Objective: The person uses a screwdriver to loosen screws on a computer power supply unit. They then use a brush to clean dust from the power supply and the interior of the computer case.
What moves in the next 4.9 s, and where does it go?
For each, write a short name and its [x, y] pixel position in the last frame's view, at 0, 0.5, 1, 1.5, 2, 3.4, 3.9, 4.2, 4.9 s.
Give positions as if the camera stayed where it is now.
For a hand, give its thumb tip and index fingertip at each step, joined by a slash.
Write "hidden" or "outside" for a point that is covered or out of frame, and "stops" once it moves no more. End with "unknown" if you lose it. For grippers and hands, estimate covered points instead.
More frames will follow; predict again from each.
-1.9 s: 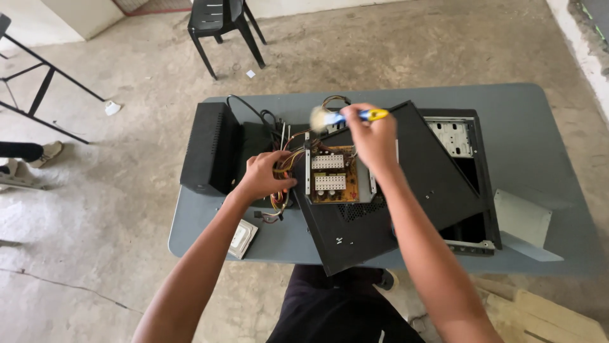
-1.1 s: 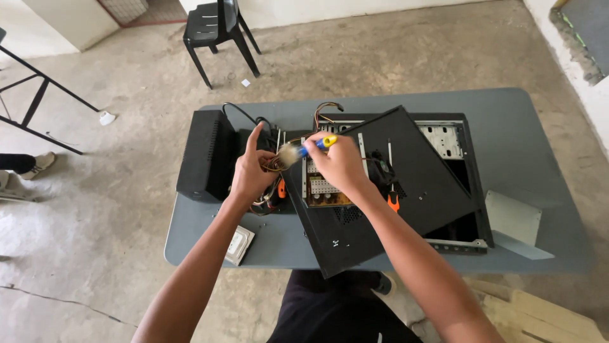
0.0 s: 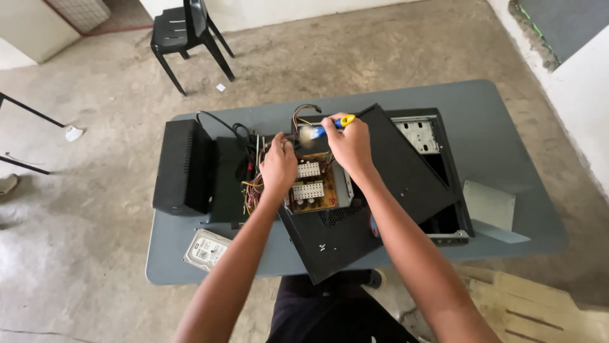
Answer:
paintbrush with blue and yellow handle: [325, 129] [318, 133] [358, 117] [324, 125] [384, 107] [427, 149] [446, 199] [462, 192] [373, 179]
small black cooling fan: [362, 168] [362, 168] [362, 168] [362, 168] [362, 168] [362, 168] [371, 161] [376, 158] [321, 160]
left hand: [289, 143]/[284, 134] [288, 145]/[291, 141] [297, 144]/[287, 142] [297, 147]/[290, 147] [297, 148]/[291, 147] [300, 155]/[276, 123] [381, 198]/[372, 149] [375, 163]/[379, 135] [310, 131]/[340, 138]
right hand: [327, 123]/[326, 127] [317, 127]/[323, 136] [353, 115]/[351, 111] [322, 122]/[322, 121] [382, 100]/[386, 104] [432, 142]/[422, 143] [457, 195]/[447, 195] [473, 188]/[463, 188] [370, 180]/[365, 175]

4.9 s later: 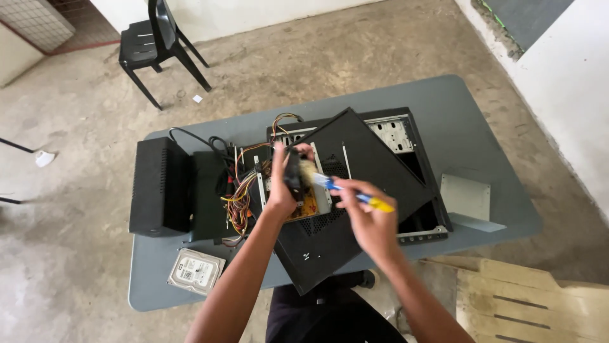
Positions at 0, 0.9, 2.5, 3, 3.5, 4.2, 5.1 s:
paintbrush with blue and yellow handle: [344, 189] [326, 174] hidden hidden [353, 205] [317, 193] [320, 188]
small black cooling fan: [294, 171] [273, 176] [279, 180] stops
left hand: [279, 145]/[310, 148] [266, 155]/[287, 142] [276, 158]/[296, 146] [275, 158]/[296, 146] [273, 157]/[291, 146] [270, 153]/[290, 141] [274, 154]/[296, 142]
right hand: [340, 190]/[335, 185] [329, 179]/[323, 177] unknown

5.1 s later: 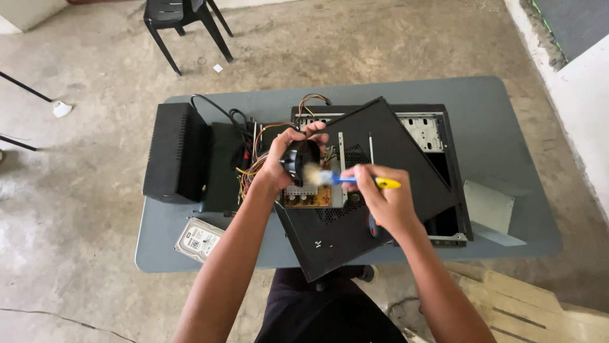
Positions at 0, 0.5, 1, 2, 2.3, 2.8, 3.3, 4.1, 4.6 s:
paintbrush with blue and yellow handle: [349, 179] [351, 163] [339, 172] [345, 173] [346, 174] [353, 162] [356, 178] [352, 176] [344, 178]
left hand: [301, 137]/[324, 127] [302, 139]/[323, 126] [299, 136]/[320, 124] [301, 136]/[322, 125] [301, 137]/[322, 125] [314, 137]/[332, 143] [316, 138]/[326, 146] [308, 131]/[316, 135] [305, 129]/[312, 133]
right hand: [355, 170]/[341, 175] [357, 160]/[344, 162] [352, 169]/[338, 173] [352, 158]/[339, 168] [352, 158]/[340, 167] [365, 162]/[347, 169] [360, 168]/[346, 179] [366, 168]/[349, 177] [360, 164]/[344, 177]

